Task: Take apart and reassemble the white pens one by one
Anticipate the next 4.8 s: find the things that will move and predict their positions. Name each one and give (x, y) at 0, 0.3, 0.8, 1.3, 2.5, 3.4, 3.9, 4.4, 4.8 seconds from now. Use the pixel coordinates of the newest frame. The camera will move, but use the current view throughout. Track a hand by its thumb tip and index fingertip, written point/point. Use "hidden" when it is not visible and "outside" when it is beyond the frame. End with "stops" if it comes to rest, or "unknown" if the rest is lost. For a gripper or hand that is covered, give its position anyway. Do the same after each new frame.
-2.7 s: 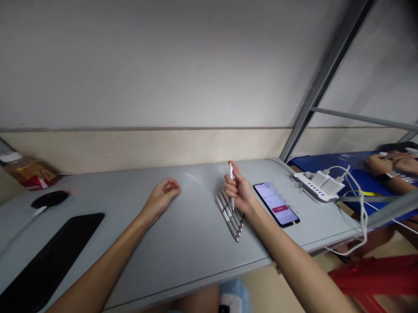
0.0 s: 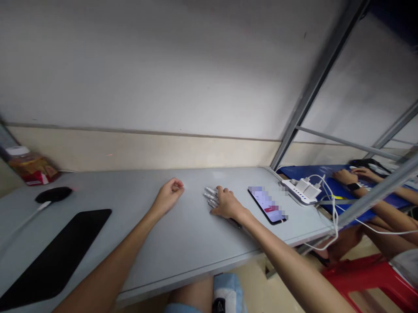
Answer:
bunch of white pens: (219, 203) (216, 201) (206, 174) (199, 176) (190, 182) (189, 189) (185, 200) stops
left hand: (183, 190)/(182, 187) (184, 190)/(183, 187) (186, 186)/(185, 187) (194, 189)/(192, 176) (192, 190)/(186, 187) (189, 188)/(182, 188) (185, 190)/(178, 186) (183, 187)/(178, 187) (178, 189)/(179, 186)
right hand: (215, 212)/(217, 193) (217, 210)/(213, 203) (197, 178)/(200, 176) (187, 190)/(189, 183) (173, 214)/(172, 202) (183, 208)/(183, 206) (191, 202)/(192, 199) (189, 203)/(189, 200) (190, 203)/(190, 202)

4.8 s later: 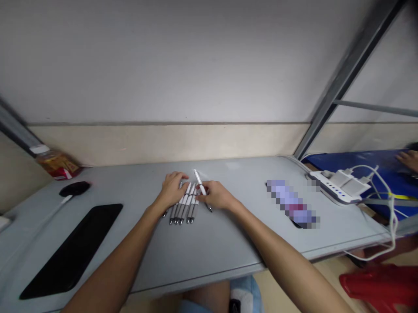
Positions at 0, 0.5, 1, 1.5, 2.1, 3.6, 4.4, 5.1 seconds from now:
white pen with grey grip: (203, 190) (208, 181) (211, 185) (214, 180) (230, 186) (219, 187) (222, 189) (225, 186)
left hand: (187, 183)/(188, 179) (184, 177)/(185, 176) (187, 181)/(188, 179) (185, 178)/(186, 177) (211, 199)/(214, 191) (200, 193)/(206, 198) (208, 191)/(208, 196) (209, 191)/(216, 187)
right hand: (198, 199)/(198, 198) (200, 188)/(200, 186) (203, 187)/(206, 190) (206, 179)/(208, 185) (229, 181)/(230, 187) (231, 189)/(226, 187) (230, 192)/(229, 189) (240, 186)/(233, 183)

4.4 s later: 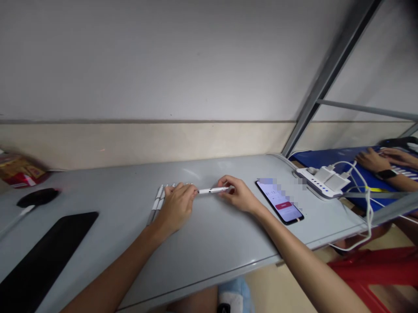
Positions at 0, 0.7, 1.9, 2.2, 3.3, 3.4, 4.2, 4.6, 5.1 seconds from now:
white pen with grey grip: (210, 190) (213, 186) (208, 191) (208, 190) (208, 188) (208, 189) (208, 189) (212, 187) (239, 185)
left hand: (195, 193)/(196, 198) (196, 193)/(204, 188) (195, 194)/(198, 197) (197, 193)/(200, 191) (192, 188)/(194, 196) (192, 190)/(194, 196) (193, 195)/(194, 200) (193, 195)/(196, 198) (183, 190)/(186, 187)
right hand: (219, 192)/(218, 190) (229, 186)/(222, 183) (216, 193)/(214, 193) (218, 187)/(224, 200) (220, 185)/(222, 195) (220, 185)/(223, 198) (216, 189)/(213, 192) (221, 184)/(219, 191) (239, 169)/(237, 164)

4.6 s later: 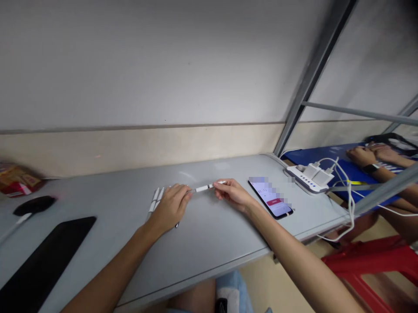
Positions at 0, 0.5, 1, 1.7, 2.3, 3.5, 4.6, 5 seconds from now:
white pen with grey grip: (206, 187) (231, 184) (233, 183) (233, 185) (233, 184) (234, 182) (233, 183) (228, 190)
left hand: (189, 195)/(192, 198) (179, 191)/(181, 189) (181, 193)/(184, 190) (183, 197)/(185, 193) (181, 198)/(182, 194) (182, 194)/(183, 195) (185, 196)/(184, 197) (190, 201)/(186, 200)
right hand: (215, 184)/(213, 191) (231, 169)/(229, 165) (233, 167)/(232, 162) (232, 168)/(231, 163) (233, 168)/(230, 161) (233, 167)/(233, 162) (233, 167)/(233, 165) (223, 174)/(221, 173)

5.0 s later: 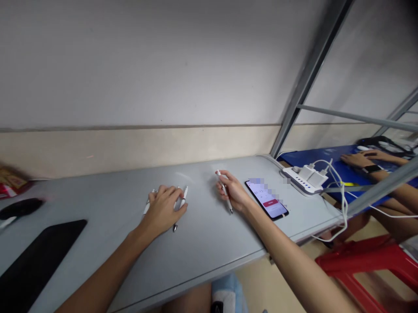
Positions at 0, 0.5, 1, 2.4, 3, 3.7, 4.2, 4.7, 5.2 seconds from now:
white pen with grey grip: (225, 192) (225, 198) hidden hidden (229, 208) stops
white pen with grey grip: (181, 208) (184, 208) (186, 193) (196, 191) (195, 189) (196, 191) (200, 191) (203, 187) (196, 193)
left hand: (186, 203)/(182, 202) (187, 207)/(179, 212) (186, 197)/(181, 204) (181, 196)/(184, 202) (187, 195)/(186, 197) (186, 195)/(187, 199) (187, 196)/(190, 197) (182, 193)/(187, 191) (187, 197)/(189, 199)
right hand: (220, 176)/(218, 174) (218, 188)/(216, 183) (221, 184)/(219, 183) (205, 191)/(204, 193) (212, 184)/(209, 184) (210, 188)/(208, 189) (210, 193)/(208, 191) (219, 186)/(211, 184) (207, 194)/(201, 189)

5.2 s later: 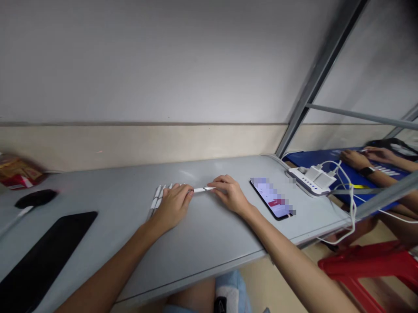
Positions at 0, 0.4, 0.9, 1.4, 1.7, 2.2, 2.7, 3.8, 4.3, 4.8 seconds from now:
white pen with grey grip: (202, 190) (202, 189) (204, 189) (204, 190) (204, 190) (202, 190) (203, 190) (238, 181) stops
left hand: (193, 193)/(194, 195) (194, 193)/(194, 194) (193, 193)/(195, 193) (195, 194)/(196, 195) (194, 194)/(196, 194) (194, 193)/(196, 195) (193, 194)/(194, 198) (178, 185)/(180, 182) (179, 187)/(181, 188) (180, 190)/(183, 189)
right hand: (213, 191)/(206, 186) (214, 186)/(210, 185) (214, 190)/(213, 190) (214, 190)/(214, 190) (213, 191)/(213, 189) (214, 189)/(215, 194) (212, 191)/(212, 190) (240, 165)/(235, 163) stops

